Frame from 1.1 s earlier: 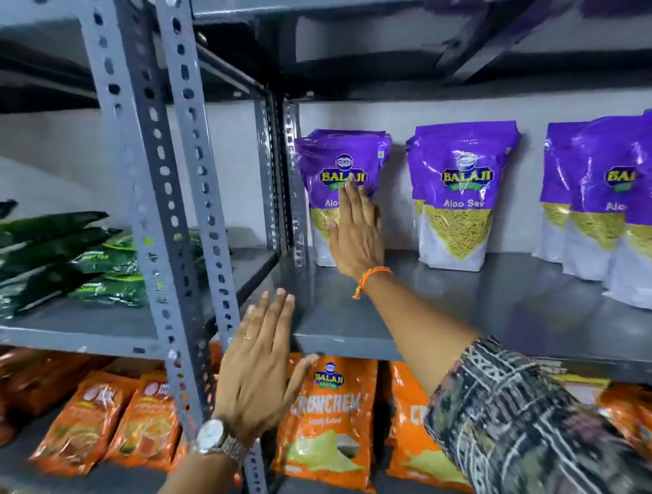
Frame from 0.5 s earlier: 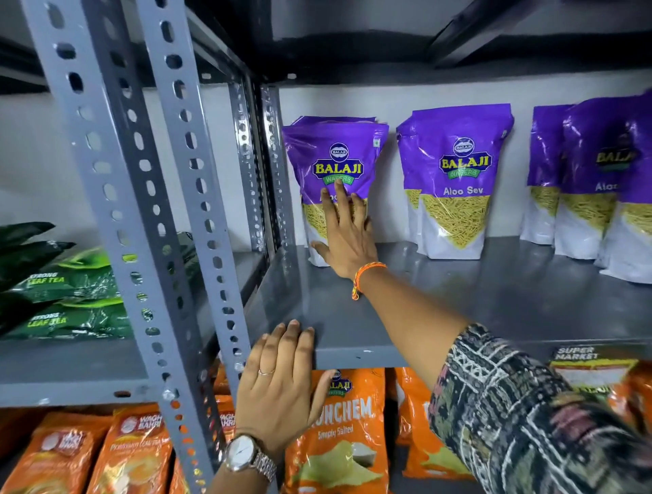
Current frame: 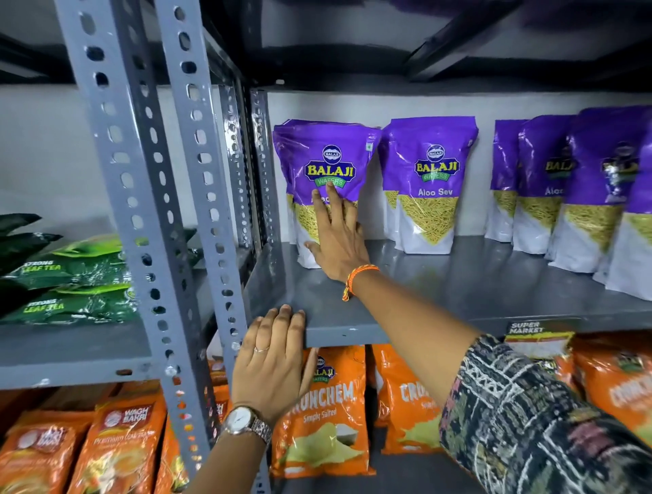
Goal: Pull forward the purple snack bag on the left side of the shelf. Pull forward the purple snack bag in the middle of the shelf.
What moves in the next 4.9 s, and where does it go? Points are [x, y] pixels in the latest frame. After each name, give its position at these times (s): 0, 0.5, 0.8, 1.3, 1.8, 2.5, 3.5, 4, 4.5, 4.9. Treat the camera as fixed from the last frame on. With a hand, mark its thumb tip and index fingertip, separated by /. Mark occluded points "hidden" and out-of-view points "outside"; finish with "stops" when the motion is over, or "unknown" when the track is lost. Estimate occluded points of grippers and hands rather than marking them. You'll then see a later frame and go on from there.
purple Balaji Aloo Sev bag: [328, 191] [340, 201] [355, 210] [372, 228] [343, 222] [338, 208] stops
purple Balaji Aloo Sev bag: [432, 184] [432, 184] [432, 184] [432, 184] [432, 184] [432, 184] [437, 184] [428, 184] [439, 187] [473, 191]
left hand: [312, 341]/[288, 311] [313, 351]/[289, 325] [315, 352]/[289, 330] [317, 355]/[293, 332] [312, 364]/[290, 338] [312, 356]/[291, 326] [451, 323]/[423, 304] stops
right hand: [308, 247]/[320, 194] [319, 271]/[331, 206] [329, 292]/[346, 217] [336, 324]/[363, 247] [312, 307]/[332, 232] [307, 293]/[323, 222] [425, 228]/[441, 190] [405, 229]/[426, 186] [417, 238]/[437, 189] [448, 254]/[474, 195]

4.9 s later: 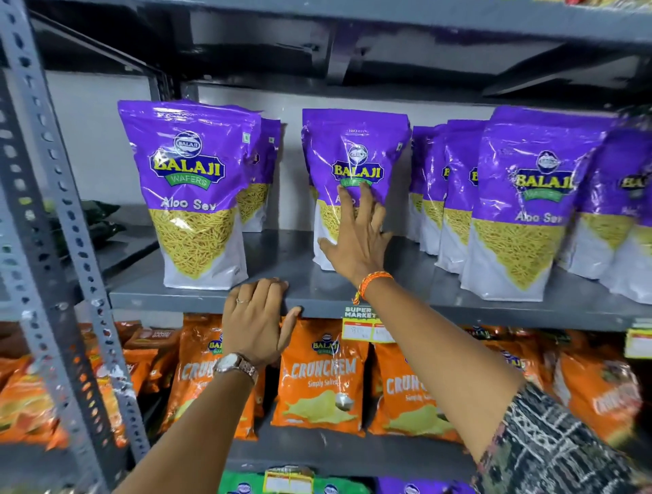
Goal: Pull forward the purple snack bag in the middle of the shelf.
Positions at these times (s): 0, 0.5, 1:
purple Balaji Aloo Sev bag: [356, 189] [366, 200] [358, 201]
right hand: [322, 245]/[345, 192] [325, 261]/[350, 202] [323, 263]/[350, 203]

